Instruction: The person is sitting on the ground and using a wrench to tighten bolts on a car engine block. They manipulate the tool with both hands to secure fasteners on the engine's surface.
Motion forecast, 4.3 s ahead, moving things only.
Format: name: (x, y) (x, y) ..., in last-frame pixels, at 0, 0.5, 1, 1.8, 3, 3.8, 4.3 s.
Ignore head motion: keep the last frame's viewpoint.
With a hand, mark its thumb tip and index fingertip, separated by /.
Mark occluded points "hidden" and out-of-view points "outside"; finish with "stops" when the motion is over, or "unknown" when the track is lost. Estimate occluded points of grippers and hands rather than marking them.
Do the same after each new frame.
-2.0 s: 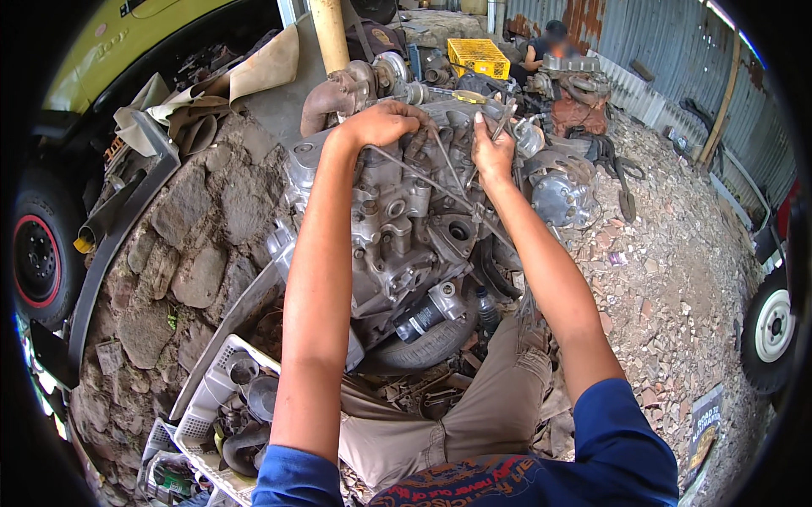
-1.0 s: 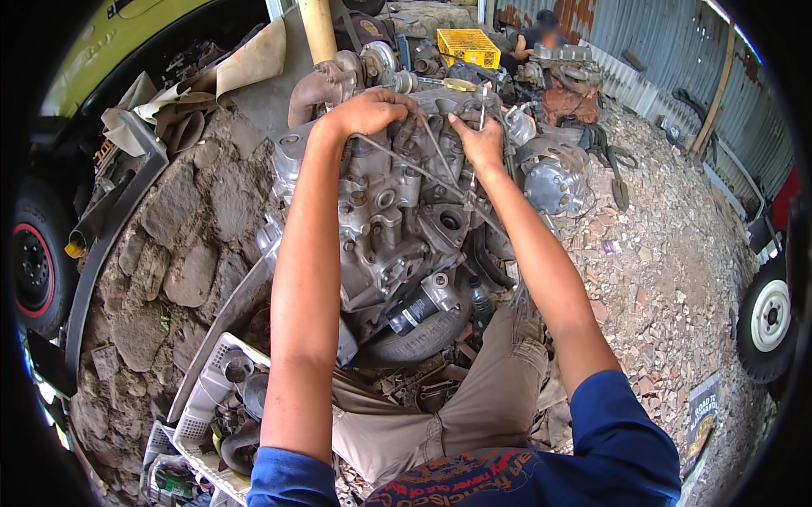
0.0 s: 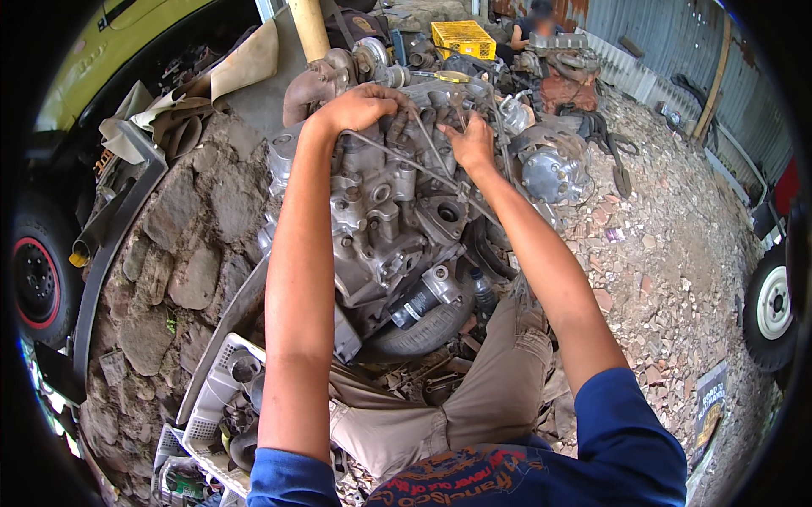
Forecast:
metal wrench: (461, 117) (456, 120) (449, 122) (446, 119) (466, 102) (473, 112) (474, 106)
right hand: (441, 127)/(463, 120) (437, 129)/(461, 124) (439, 128)/(461, 124) (437, 127)/(457, 124) (449, 91)/(454, 101) (438, 111)/(447, 110) (464, 89)/(462, 103)

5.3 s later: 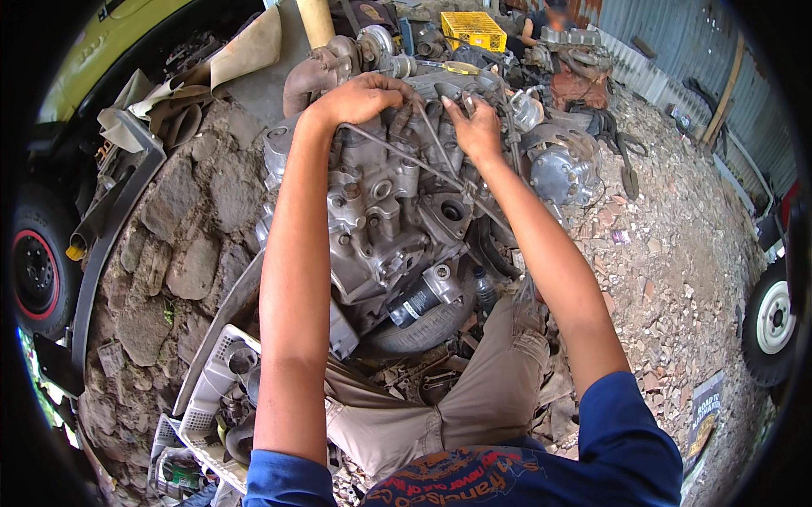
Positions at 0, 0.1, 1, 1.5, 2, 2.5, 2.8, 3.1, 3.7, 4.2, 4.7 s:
metal wrench: (468, 106) (468, 105) (468, 112) (461, 118) (453, 120) (451, 120) (452, 118) (454, 118) (452, 121) (453, 120) (466, 118)
left hand: (399, 102)/(416, 102) (398, 102)/(416, 102) (396, 101)/(412, 101) (397, 104)/(412, 103) (431, 99)/(435, 92) (446, 108)/(442, 93) (444, 104)/(440, 92) (445, 103)/(442, 93) (448, 103)/(445, 92) stops
right hand: (446, 102)/(461, 104) (445, 101)/(460, 103) (443, 121)/(473, 112) (445, 120)/(472, 123) (446, 126)/(463, 124) (448, 131)/(462, 122) (448, 130)/(466, 118) (444, 120)/(465, 115) (451, 126)/(469, 116) (449, 121)/(469, 116) (462, 115)/(473, 120)

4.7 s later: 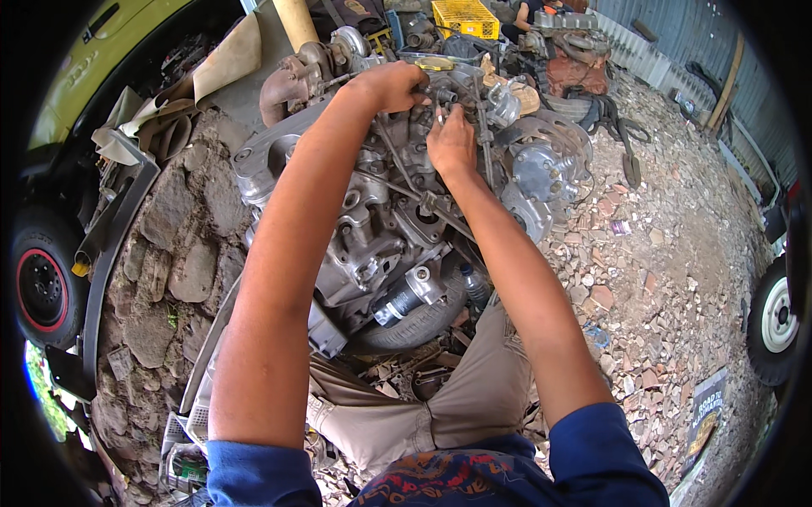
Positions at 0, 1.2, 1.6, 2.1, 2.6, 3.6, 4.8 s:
metal wrench: (441, 115) (455, 160) (450, 160) (447, 160) (446, 159) (447, 163) (457, 165)
left hand: (422, 104)/(423, 87) (426, 103)/(423, 84) (422, 95)/(419, 83) (421, 97)/(416, 84) (425, 90)/(420, 74) (421, 100)/(413, 86) (300, 2)/(311, 1)
right hand: (437, 113)/(450, 117) (452, 89)/(456, 91) (451, 86)/(451, 89) (454, 86)/(451, 93) (455, 85)/(450, 90) (452, 87)/(448, 89) (449, 85)/(456, 83)

